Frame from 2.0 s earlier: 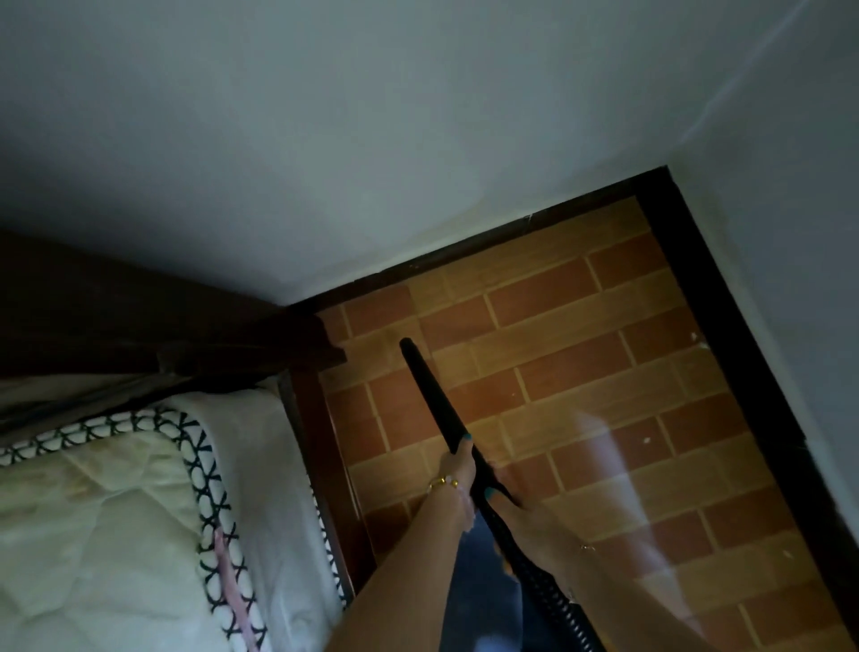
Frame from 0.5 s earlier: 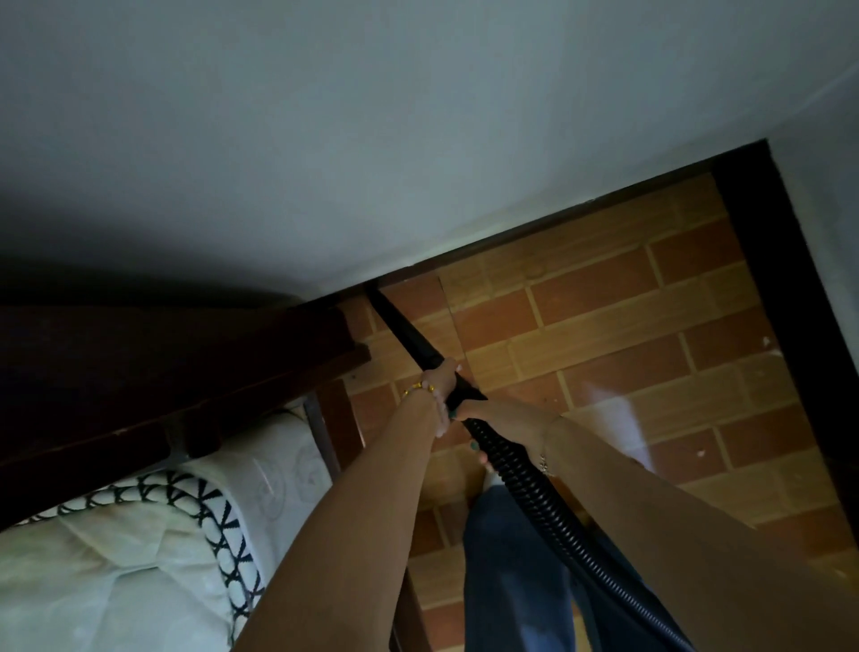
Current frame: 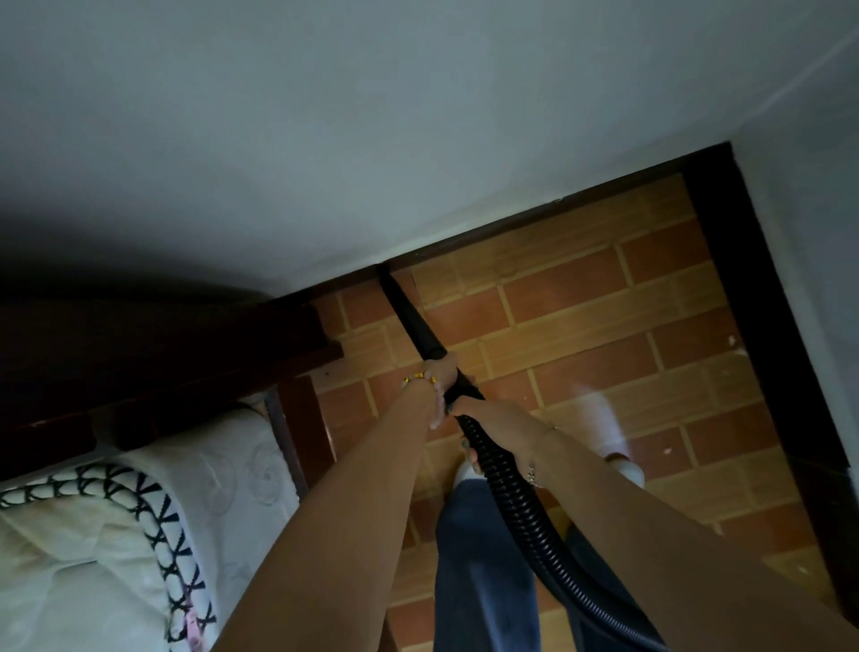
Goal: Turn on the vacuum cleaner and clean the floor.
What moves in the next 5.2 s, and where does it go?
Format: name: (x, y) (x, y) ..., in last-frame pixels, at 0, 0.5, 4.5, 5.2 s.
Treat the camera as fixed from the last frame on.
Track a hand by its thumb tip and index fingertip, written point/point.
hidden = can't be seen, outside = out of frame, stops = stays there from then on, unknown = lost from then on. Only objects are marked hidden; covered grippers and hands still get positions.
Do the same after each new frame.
black vacuum hose with nozzle: (460, 390) (505, 388) (471, 409) (657, 481)
right hand: (444, 412)/(455, 432) (490, 409)/(502, 430) (456, 421)/(458, 422) (665, 430)/(633, 434)

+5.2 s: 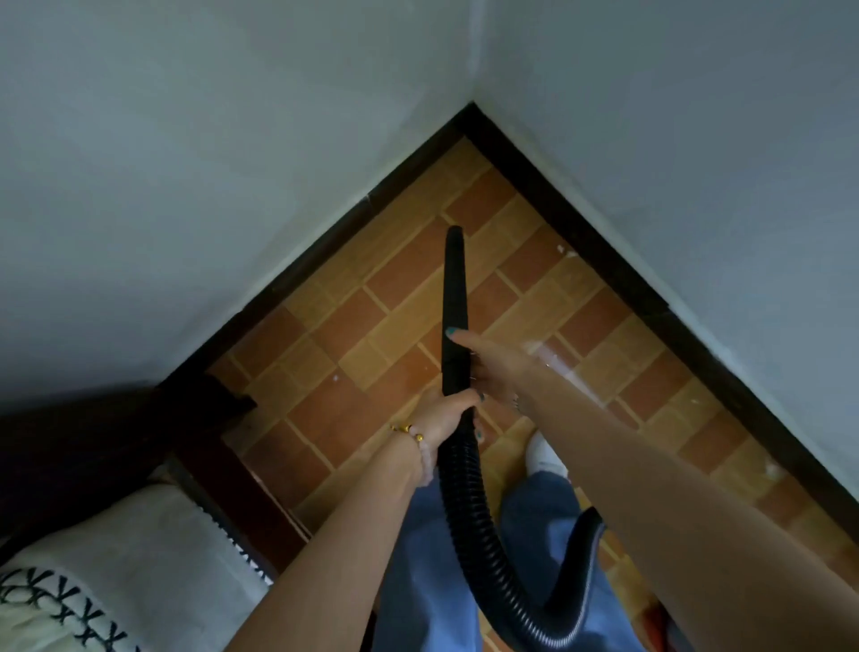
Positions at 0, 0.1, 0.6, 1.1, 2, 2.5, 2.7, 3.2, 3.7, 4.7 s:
black vacuum hose with nozzle: (456, 376) (486, 381) (636, 386) (636, 358) (656, 382) (695, 484) (746, 582) outside outside outside
left hand: (482, 403)/(477, 413) (516, 413)/(507, 417) (705, 423)/(684, 433) (694, 391)/(673, 389) (699, 453)/(683, 455) (715, 558)/(720, 576) outside outside outside outside
right hand: (445, 336)/(444, 351) (468, 345)/(466, 358) (619, 329)/(599, 348) (617, 297)/(600, 314) (623, 333)/(624, 343) (675, 419)/(652, 419) (744, 490)/(735, 464) outside outside outside

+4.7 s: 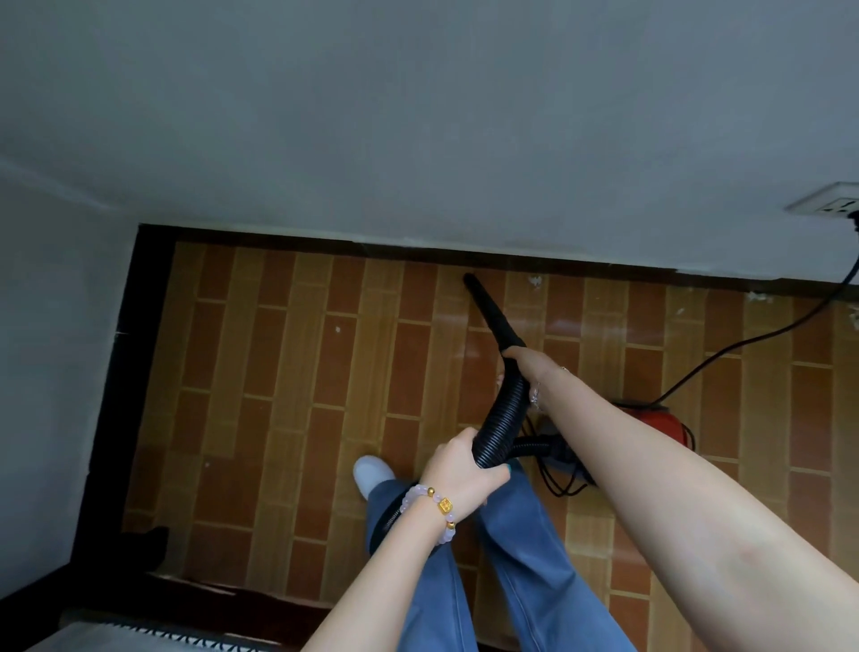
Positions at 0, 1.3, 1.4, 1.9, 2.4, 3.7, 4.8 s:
black vacuum hose with nozzle: (507, 403) (595, 416) (611, 415) (636, 433) (691, 543) outside outside
left hand: (503, 464)/(494, 457) (578, 480)/(563, 466) (590, 477)/(576, 467) (613, 493)/(601, 474) (625, 648)/(613, 594) outside outside
right hand: (499, 353)/(505, 369) (593, 363)/(588, 377) (612, 364)/(604, 379) (637, 378)/(625, 397) (705, 452)/(690, 472) outside outside

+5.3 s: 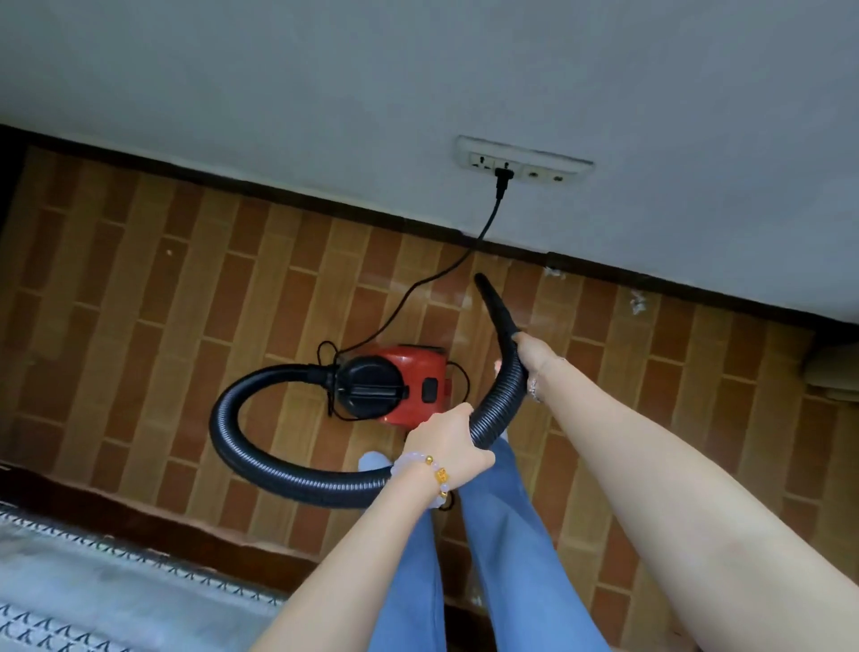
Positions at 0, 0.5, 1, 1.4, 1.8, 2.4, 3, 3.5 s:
black vacuum hose with nozzle: (506, 390) (519, 388) (563, 408) (569, 412) (606, 429) (745, 478) (733, 456) (693, 493)
left hand: (484, 453)/(473, 438) (493, 449)/(487, 431) (526, 467)/(519, 446) (535, 472)/(529, 452) (579, 489)/(571, 474) (728, 539)/(710, 516) (718, 515)/(702, 494) (674, 567)/(656, 544)
right hand: (512, 336)/(503, 352) (528, 334)/(526, 345) (575, 359)/(567, 369) (586, 360)/(579, 366) (621, 377)/(610, 380) (747, 422)/(724, 430) (735, 394)/(713, 405) (673, 426)/(670, 438)

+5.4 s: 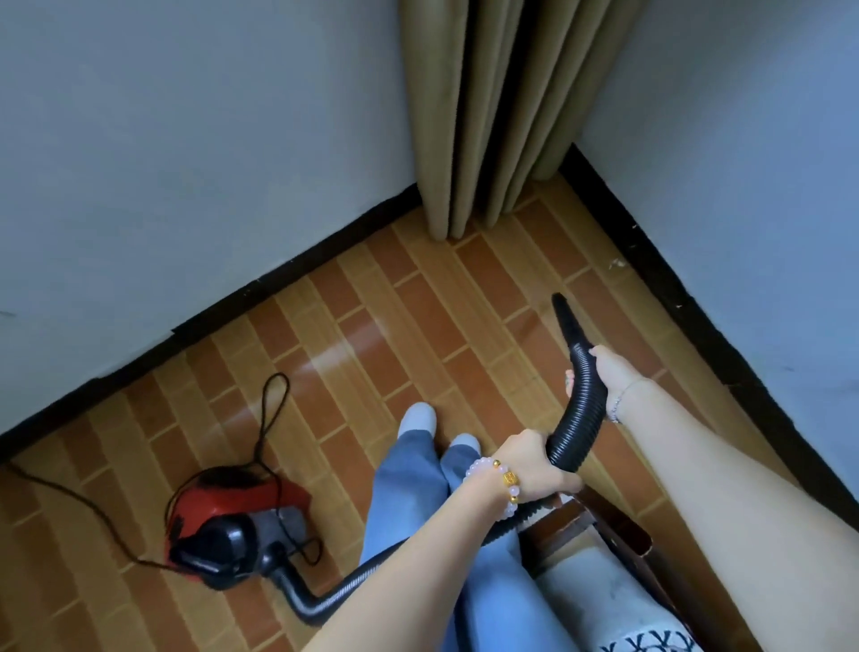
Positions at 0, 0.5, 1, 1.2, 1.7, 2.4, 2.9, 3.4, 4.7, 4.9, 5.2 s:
black vacuum hose with nozzle: hidden (654, 334) (655, 288) (652, 281) (667, 291) (769, 391) outside outside outside outside outside

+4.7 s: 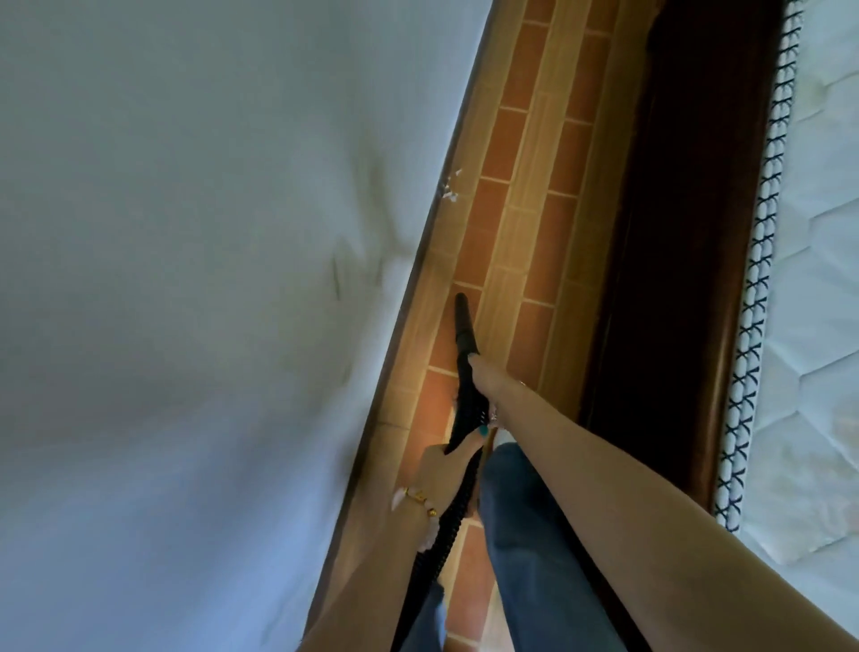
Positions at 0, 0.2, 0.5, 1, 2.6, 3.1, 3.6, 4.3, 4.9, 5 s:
black vacuum hose with nozzle: (471, 406) (493, 346) (513, 284) (512, 233) (567, 117) (545, 111) (543, 52) (548, 46) (562, 67) (563, 81)
left hand: (491, 429)/(481, 471) (512, 350)/(505, 402) (525, 286)/(525, 330) (520, 232)/(523, 264) (583, 103)/(592, 125) unknown
right hand: (467, 353)/(457, 375) (486, 304)/(479, 332) (500, 243)/(498, 263) (499, 203)/(496, 224) (550, 98)/(549, 124) (537, 70)/(538, 97) (531, 29)/(534, 59) (532, 30)/(536, 49) (530, 62)/(537, 79) (529, 74)/(537, 90)

